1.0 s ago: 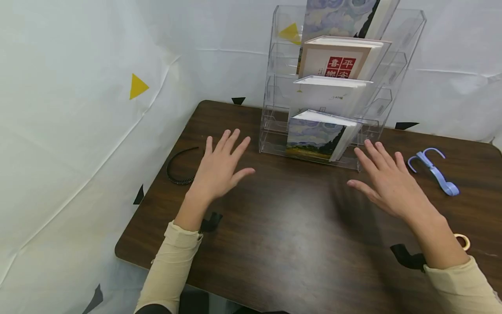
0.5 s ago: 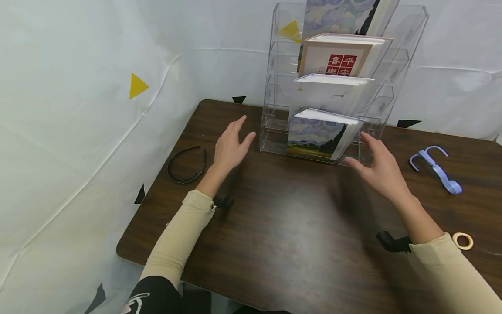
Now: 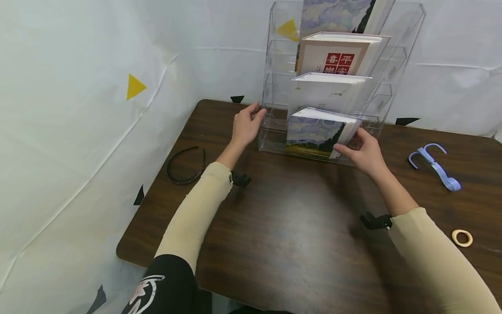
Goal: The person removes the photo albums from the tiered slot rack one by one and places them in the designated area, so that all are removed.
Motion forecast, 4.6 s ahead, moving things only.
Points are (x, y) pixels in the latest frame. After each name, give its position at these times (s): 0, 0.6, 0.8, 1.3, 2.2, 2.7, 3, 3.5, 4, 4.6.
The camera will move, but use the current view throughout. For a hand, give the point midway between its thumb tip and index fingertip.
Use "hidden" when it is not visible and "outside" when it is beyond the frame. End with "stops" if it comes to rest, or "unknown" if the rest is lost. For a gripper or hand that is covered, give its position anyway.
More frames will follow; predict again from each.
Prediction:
landscape painting photo album: (318, 134) (318, 134) (319, 134) (320, 134) hidden hidden (392, 194) (391, 195) (389, 194) (385, 194)

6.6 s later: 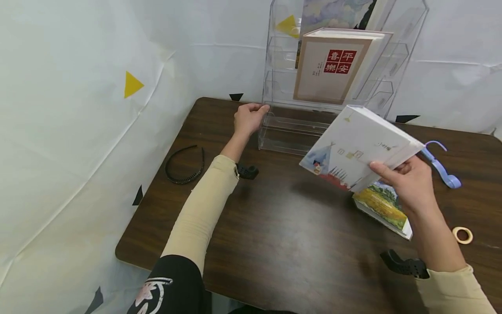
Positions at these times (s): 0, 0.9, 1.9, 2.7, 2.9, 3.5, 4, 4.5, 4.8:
white photo album with tent illustration: (358, 148) (319, 196) (320, 193) (314, 195) stops
left hand: (267, 109) (267, 109) (267, 109) (268, 109) (267, 109) (267, 109) (268, 110) (263, 89) unknown
right hand: (369, 156) (339, 181) (330, 183) (328, 182) (334, 174) (374, 120) (370, 117) (370, 118) unknown

